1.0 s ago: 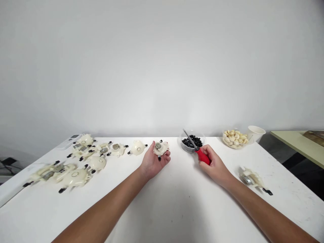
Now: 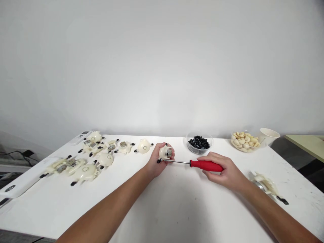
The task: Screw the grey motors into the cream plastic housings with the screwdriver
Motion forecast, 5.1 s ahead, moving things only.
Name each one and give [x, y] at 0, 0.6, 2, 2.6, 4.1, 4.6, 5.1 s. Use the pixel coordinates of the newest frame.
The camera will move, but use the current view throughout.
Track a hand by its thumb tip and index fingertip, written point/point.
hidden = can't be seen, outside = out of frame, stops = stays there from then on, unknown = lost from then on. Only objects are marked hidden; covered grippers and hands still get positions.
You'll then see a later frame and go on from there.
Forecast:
right hand: [207, 171]/[198, 161] [207, 172]/[198, 163] [208, 172]/[199, 162] [207, 172]/[200, 163] [203, 170]/[200, 164] [202, 170]/[203, 168] [199, 167]/[206, 172]

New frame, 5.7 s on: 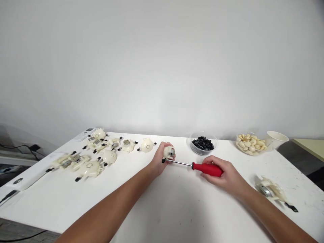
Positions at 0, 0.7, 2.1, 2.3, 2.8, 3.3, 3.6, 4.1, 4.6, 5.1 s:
red-handled screwdriver: [195, 166] [197, 173] [197, 166] [199, 158] [202, 147] [207, 154] [196, 166] [201, 158] [204, 153] [201, 154]
cream plastic housing with grey motor: [169, 153] [171, 157] [170, 153] [169, 149] [174, 144] [185, 153] [189, 161] [193, 161] stops
left hand: [169, 145]/[171, 148] [174, 151]/[173, 152] [172, 145]/[173, 150] [168, 141]/[171, 145] [172, 139]/[172, 143] [187, 155]/[182, 152] [188, 158]/[182, 159] [189, 160]/[187, 161] [185, 157]/[186, 155] [185, 158]/[185, 159]
right hand: [202, 174]/[204, 169] [202, 172]/[210, 179] [207, 165]/[212, 172] [210, 160]/[211, 166] [210, 157]/[205, 155] [205, 165]/[210, 166] [202, 173]/[201, 171] [202, 164]/[204, 166] [207, 161]/[205, 158] [206, 162]/[204, 160]

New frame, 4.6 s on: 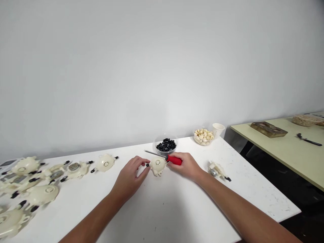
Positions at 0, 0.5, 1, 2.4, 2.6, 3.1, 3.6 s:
red-handled screwdriver: [167, 158] [165, 160] [164, 161] [171, 152] stops
cream plastic housing with grey motor: [158, 165] [158, 168] [157, 168] [154, 167] [155, 166] [155, 168] [151, 166]
left hand: [149, 167]/[150, 165] [149, 169]/[149, 169] [148, 168]/[148, 169] [154, 177]/[155, 164] [154, 177]/[154, 163] [154, 179]/[153, 160] [152, 174]/[148, 160]
right hand: [170, 164]/[168, 163] [169, 166]/[168, 165] [169, 167]/[168, 166] [177, 160]/[178, 155] stops

